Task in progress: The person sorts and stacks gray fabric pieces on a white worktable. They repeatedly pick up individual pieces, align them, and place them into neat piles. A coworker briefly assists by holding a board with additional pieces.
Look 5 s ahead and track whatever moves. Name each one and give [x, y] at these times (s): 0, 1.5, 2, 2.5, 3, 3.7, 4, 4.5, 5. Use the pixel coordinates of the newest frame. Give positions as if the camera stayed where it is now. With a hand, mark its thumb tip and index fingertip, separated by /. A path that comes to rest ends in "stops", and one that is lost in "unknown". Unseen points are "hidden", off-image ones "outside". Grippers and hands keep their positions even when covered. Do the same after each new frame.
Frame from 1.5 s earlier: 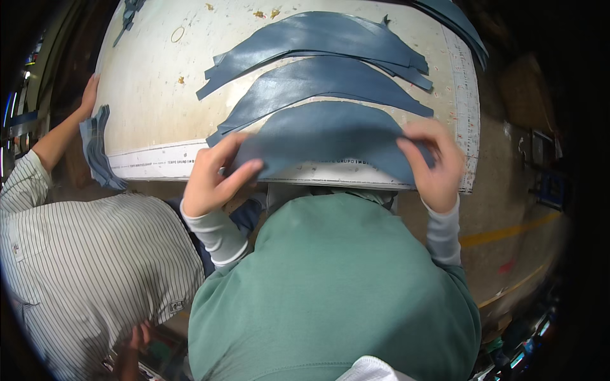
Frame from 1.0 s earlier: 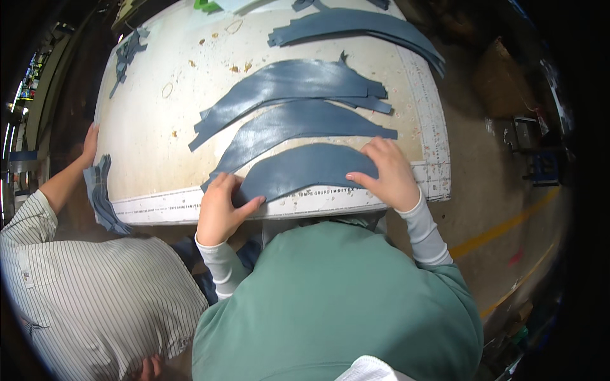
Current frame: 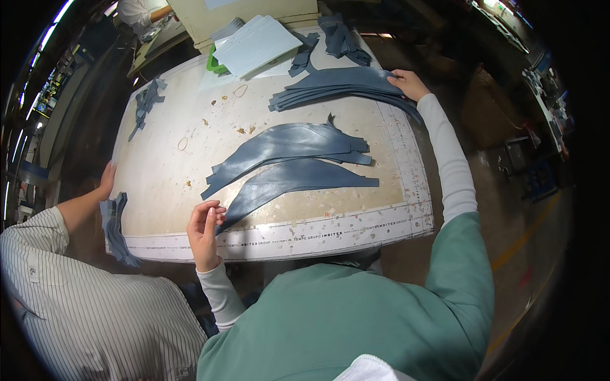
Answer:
curved blue-gray fabric piece: [291, 140] [287, 174] [290, 178] [290, 178] hidden hidden hidden hidden hidden
curved blue-gray fabric piece: hidden [280, 140] [283, 140] [284, 142] [292, 176] [299, 190] [299, 190] [299, 190] hidden
curved blue-gray fabric piece: hidden hidden hidden hidden [281, 139] [289, 137] [288, 137] [297, 152] [299, 188]
left hand: [212, 209]/[216, 202] [225, 216]/[220, 218] [233, 177]/[222, 169] [235, 175]/[226, 169] [238, 204]/[233, 196] [239, 173]/[230, 162] [242, 156]/[236, 147] [251, 171]/[242, 161] [241, 212]/[235, 215]
right hand: [386, 79]/[386, 81] [349, 169]/[361, 168] [342, 148]/[342, 132] [346, 142]/[350, 139] [358, 173]/[362, 172] [353, 158]/[358, 147] [342, 150]/[350, 143] [359, 162]/[362, 156] [358, 188]/[360, 184]

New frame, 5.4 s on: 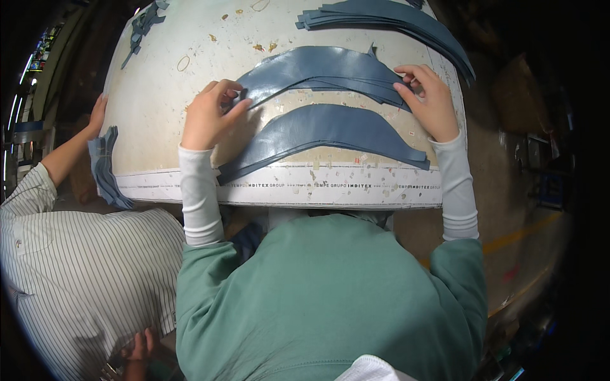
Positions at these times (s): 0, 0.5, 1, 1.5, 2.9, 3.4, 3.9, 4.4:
curved blue-gray fabric piece: [316, 63] [314, 68] [325, 119] [323, 118] [315, 121] stops
left hand: [251, 104]/[238, 91] [243, 96]/[230, 101] [254, 130]/[246, 131] [267, 116]/[258, 120] [271, 118]/[268, 115] stops
right hand: [398, 88]/[399, 73] [395, 88]/[400, 85] [398, 136]/[402, 135] [376, 117]/[379, 125] [378, 130]/[385, 123] stops

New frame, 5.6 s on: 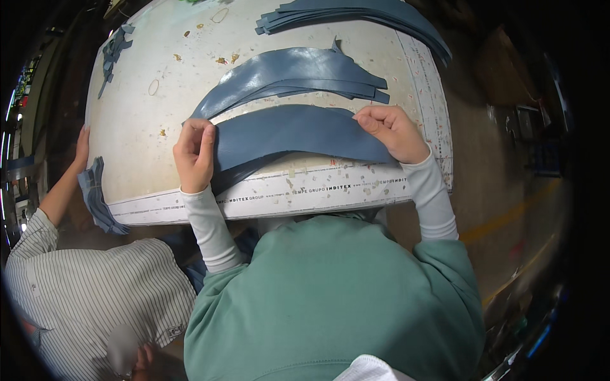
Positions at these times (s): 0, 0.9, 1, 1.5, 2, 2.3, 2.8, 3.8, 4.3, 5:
curved blue-gray fabric piece: [291, 129] [300, 128] [299, 128] [300, 136] [278, 140] [278, 141] [280, 138] [272, 126] [253, 97] [260, 92]
left hand: [211, 126]/[211, 130] [232, 137]/[228, 136] [223, 127]/[220, 125] [297, 131]/[325, 130] [265, 138]/[303, 132] [265, 138]/[301, 133] [263, 124]/[283, 127] [236, 111]/[254, 105] [214, 55]/[229, 56] [207, 65]/[247, 60]
right hand: [356, 119]/[348, 127] [358, 115]/[363, 127] [356, 125]/[361, 131] [346, 139]/[349, 144] [326, 130]/[344, 136] [320, 136]/[336, 141] [303, 140]/[324, 145] [325, 132]/[322, 155] [295, 179]/[289, 149] [299, 175]/[300, 154]

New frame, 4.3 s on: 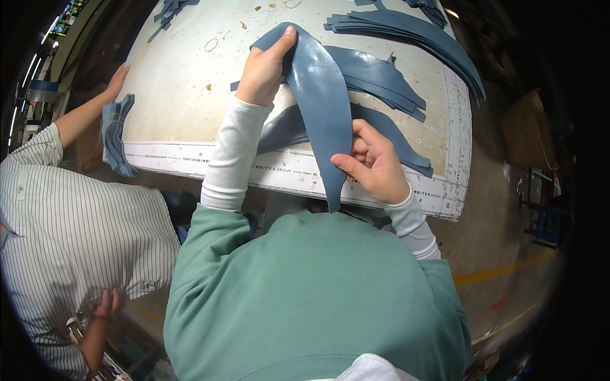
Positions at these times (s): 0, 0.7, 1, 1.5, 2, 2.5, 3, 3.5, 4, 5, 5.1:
curved blue-gray fabric piece: [315, 76] [324, 73] [333, 106] [332, 107] [334, 88] [303, 64] [266, 28] [279, 38] [288, 45] [291, 55] [287, 55]
left hand: [290, 30]/[300, 37] [285, 34]/[316, 45] [333, 92]/[346, 106] [329, 90]/[345, 99] [309, 80]/[339, 78] [262, 59]/[284, 39] [236, 17]/[250, 2] [250, 25]/[268, 13] [262, 27]/[281, 16] [270, 38]/[291, 29] [267, 39]/[290, 30]
right hand: [332, 158]/[332, 131] [337, 155]/[341, 139] [355, 134]/[359, 152] [354, 132]/[359, 148] [370, 102]/[381, 117] [344, 72]/[356, 82] [332, 15]/[325, 9] outside outside outside outside

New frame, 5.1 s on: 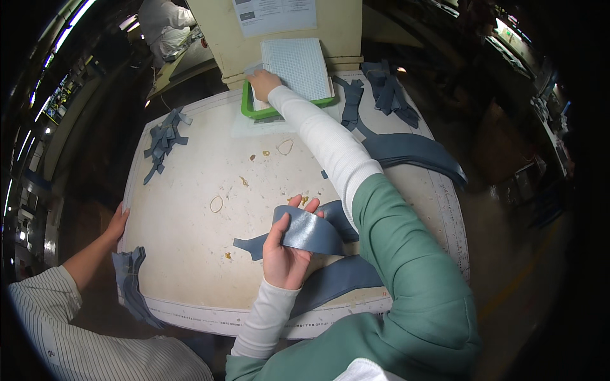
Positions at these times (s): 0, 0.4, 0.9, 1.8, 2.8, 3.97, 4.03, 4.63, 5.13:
curved blue-gray fabric piece: [303, 228] [299, 226] [263, 223] [284, 228] [265, 213] [266, 209] stops
sheet of red stickers: [260, 95] [248, 81] [237, 143] [247, 201] [259, 94] [275, 138] stops
left hand: [283, 216]/[297, 196] [279, 215]/[293, 196] [219, 209]/[253, 181] [256, 200]/[253, 189] [239, 199]/[245, 174] [270, 197]/[267, 180] [268, 197]/[268, 181] [262, 197]/[275, 192] [264, 198]/[278, 193]
right hand: [256, 88]/[249, 81] [243, 60]/[241, 58] [245, 104]/[231, 88] [265, 197]/[262, 188] [280, 80]/[277, 70] [291, 189]/[288, 170] [292, 190]/[288, 169] [296, 180]/[296, 164] [294, 188]/[297, 182]

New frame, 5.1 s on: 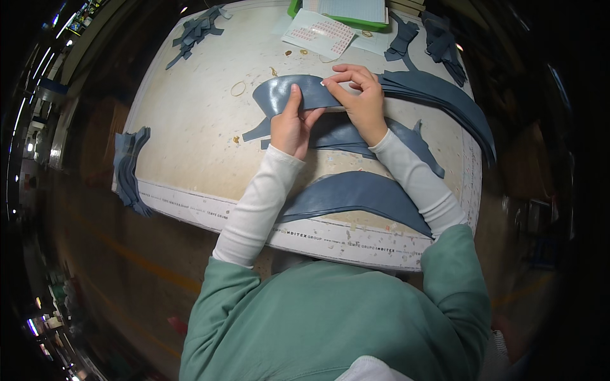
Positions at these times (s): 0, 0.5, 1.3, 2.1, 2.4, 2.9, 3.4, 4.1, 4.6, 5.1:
curved blue-gray fabric piece: [291, 92] [300, 79] [332, 90] stops
curved blue-gray fabric piece: [338, 129] [338, 129] [338, 129] [370, 113] [353, 105] [362, 110] [373, 115] stops
curved blue-gray fabric piece: hidden hidden hidden [376, 134] [376, 132] [401, 153] [371, 191] [376, 201] stops
curved blue-gray fabric piece: hidden hidden hidden hidden hidden hidden [381, 141] [381, 137] [388, 142] [378, 167]
left hand: [292, 85]/[307, 88] [273, 75]/[283, 68] [252, 77]/[237, 70] [322, 134]/[310, 117] [305, 93]/[296, 84] [316, 156]/[319, 144] [308, 207]/[304, 179] [335, 131]/[333, 118] [342, 141]/[339, 122] [301, 161]/[293, 160]
right hand: [326, 85]/[331, 81] [332, 89]/[324, 80] [408, 141]/[408, 118] [405, 151]/[413, 137] [407, 149]/[413, 138] [467, 187]/[469, 176] [409, 217]/[415, 189] [412, 167]/[420, 147] [435, 180]/[440, 169] [429, 193]/[432, 183]

